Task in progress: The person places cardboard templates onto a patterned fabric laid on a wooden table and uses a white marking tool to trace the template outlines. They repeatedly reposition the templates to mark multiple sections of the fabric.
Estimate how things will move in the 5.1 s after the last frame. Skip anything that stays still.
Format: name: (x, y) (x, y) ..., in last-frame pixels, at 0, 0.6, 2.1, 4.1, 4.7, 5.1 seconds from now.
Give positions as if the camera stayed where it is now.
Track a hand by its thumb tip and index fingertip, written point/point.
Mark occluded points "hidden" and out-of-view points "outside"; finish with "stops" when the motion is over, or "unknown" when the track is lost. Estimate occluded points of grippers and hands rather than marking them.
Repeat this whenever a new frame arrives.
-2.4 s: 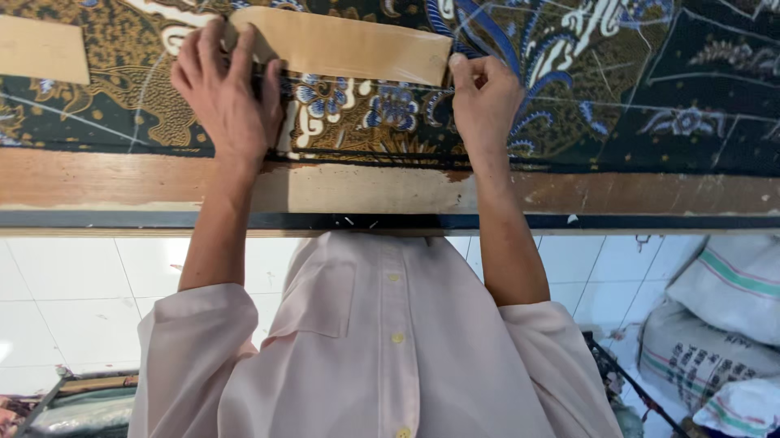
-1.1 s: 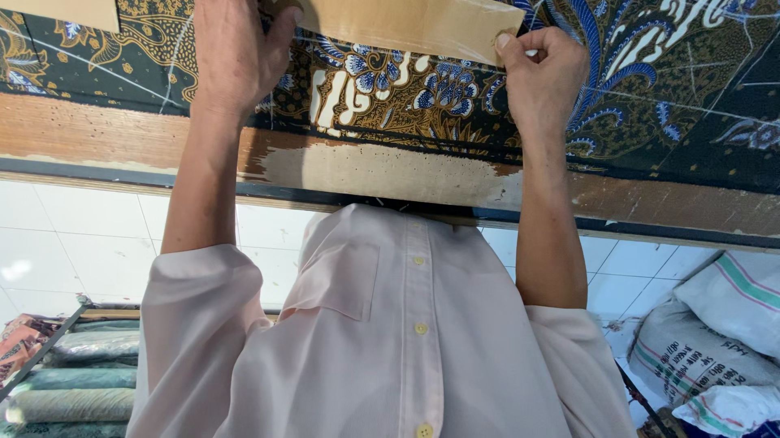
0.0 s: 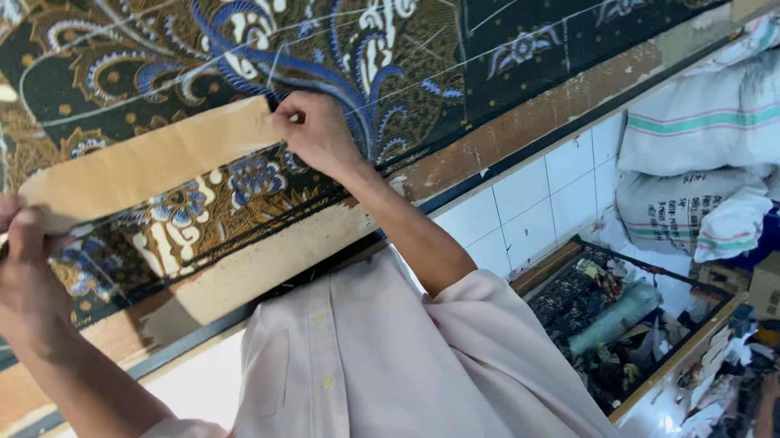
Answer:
cardboard template with a rounded end: (149, 163) (268, 141) outside outside outside outside
left hand: (26, 222)/(19, 204) (145, 214)/(140, 182) (558, 2)/outside outside outside outside
right hand: (271, 119)/(277, 124) (313, 178)/(308, 140) outside outside outside outside

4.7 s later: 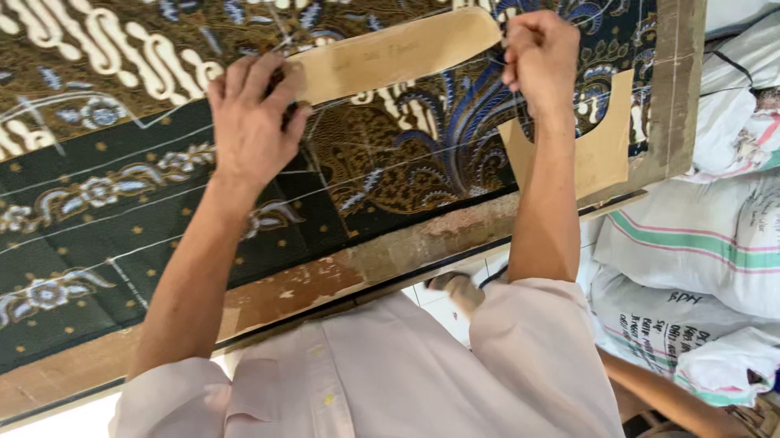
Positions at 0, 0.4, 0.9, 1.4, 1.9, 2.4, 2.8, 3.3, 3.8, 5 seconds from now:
cardboard template with a rounded end: (392, 56) (386, 55) (394, 56) (403, 54) (401, 51) (380, 110) outside outside outside outside
left hand: (301, 110)/(294, 74) (288, 109)/(282, 78) (298, 117)/(296, 81) (295, 136)/(287, 100) (311, 144)/(297, 104) (318, 159)/(271, 119) outside outside outside outside
right hand: (520, 26)/(512, 25) (528, 6)/(522, 20) (499, 20)/(498, 26) (494, 18)/(502, 31) (493, 21)/(499, 30) (468, 89)/(456, 95) (92, 266)/(110, 244) outside outside outside

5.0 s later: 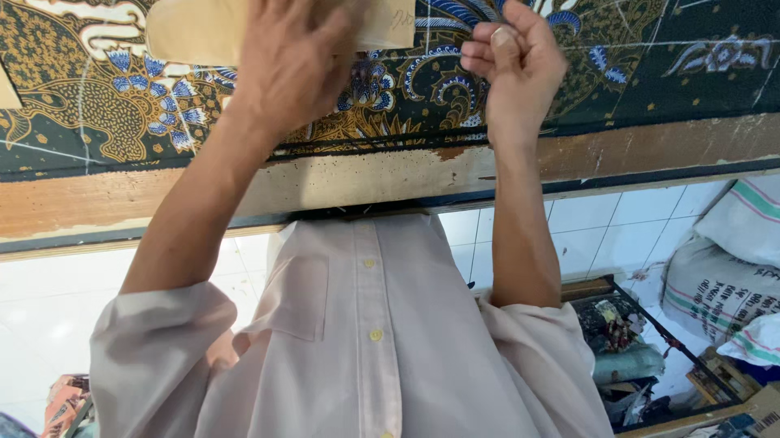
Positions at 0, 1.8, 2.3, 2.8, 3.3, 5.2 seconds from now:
cardboard template with a rounded end: (274, 27) (285, 16) (287, 21) (285, 35) (281, 37) (295, 49)
white tailor's chalk: (500, 35) hidden hidden (492, 61) (478, 14) hidden
left hand: (324, 56)/(332, 4) (373, 42)/outside (376, 34)/outside (369, 67)/(390, 18) (370, 66)/(390, 17) (176, 78)/(174, 62)
right hand: (510, 33)/(507, 10) outside/(453, 6) unknown

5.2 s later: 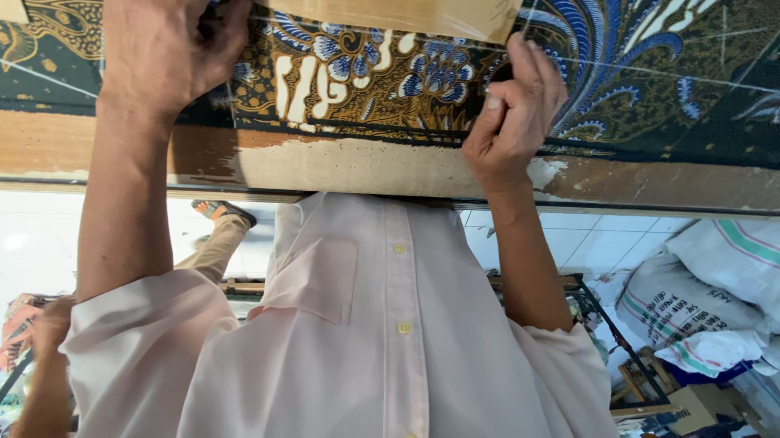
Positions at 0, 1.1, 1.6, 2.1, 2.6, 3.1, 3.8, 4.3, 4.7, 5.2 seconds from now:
cardboard template with a rounded end: (378, 12) outside outside outside outside outside outside (350, 7) (348, 0) outside
white tailor's chalk: hidden (527, 53) outside hidden hidden hidden hidden hidden hidden hidden
left hand: (226, 17)/outside (321, 84)/(327, 30) (401, 70)/outside (383, 81)/outside (308, 33)/outside (315, 40)/outside (371, 81)/outside (378, 93)/(345, 7) (367, 88)/outside outside
right hand: (490, 92)/(485, 90) (534, 62)/(534, 53) outside outside (428, 15)/(423, 10) (433, 52)/(430, 48) outside outside outside (252, 9)/outside

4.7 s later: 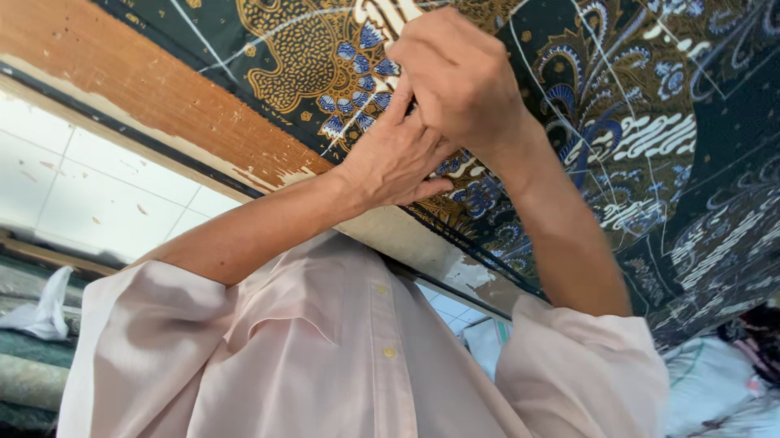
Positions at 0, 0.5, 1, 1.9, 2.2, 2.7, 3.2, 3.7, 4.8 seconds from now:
cardboard template with a rounded end: (479, 133) (490, 132) (494, 135) (491, 138) (482, 131) (486, 120) (486, 111) (476, 113) (492, 131)
white tailor's chalk: hidden hidden hidden hidden (535, 212) (523, 122) hidden hidden (560, 220)
left hand: (451, 188)/(473, 117) (492, 115)/(475, 98) (468, 113)/(471, 100) unknown
right hand: (431, 61)/(426, 49) (412, 90)/(420, 78) (414, 93)/(417, 74) (518, 191)/(516, 187) (535, 215)/(532, 216) (528, 126)/(535, 124) (503, 107)/(506, 103) (541, 163)/(548, 156) (560, 222)/(565, 220)

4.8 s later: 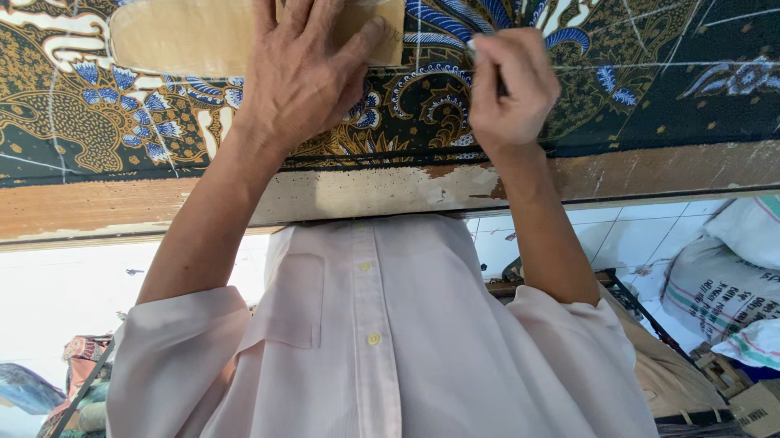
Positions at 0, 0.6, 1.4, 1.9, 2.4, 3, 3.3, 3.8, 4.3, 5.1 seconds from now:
cardboard template with a rounded end: (253, 34) (263, 100) (559, 50) (304, 56) (292, 29) (315, 33) (263, 44) (282, 69) (289, 75) (289, 75)
white tailor's chalk: (472, 45) (462, 96) hidden hidden hidden hidden hidden (405, 103) (418, 166) hidden
long angular cardboard template: outside outside outside outside outside outside outside outside outside (505, 89)
left hand: (342, 72)/(365, 31) (344, 124)/(360, 79) outside (217, 138)/(169, 101) (257, 113)/(205, 54) (264, 111)/(236, 72) (215, 135)/(169, 85) (177, 102)/(94, 25) outside (503, 141)/(502, 123)
right hand: (479, 47)/(474, 40) (467, 97)/(449, 99) (582, 212)/(577, 192) (416, 89)/(411, 99) (347, 15)/outside (101, 19)/(57, 5) (224, 22)/(215, 19) (411, 115)/(408, 108) (429, 166)/(415, 160) (541, 144)/(525, 141)

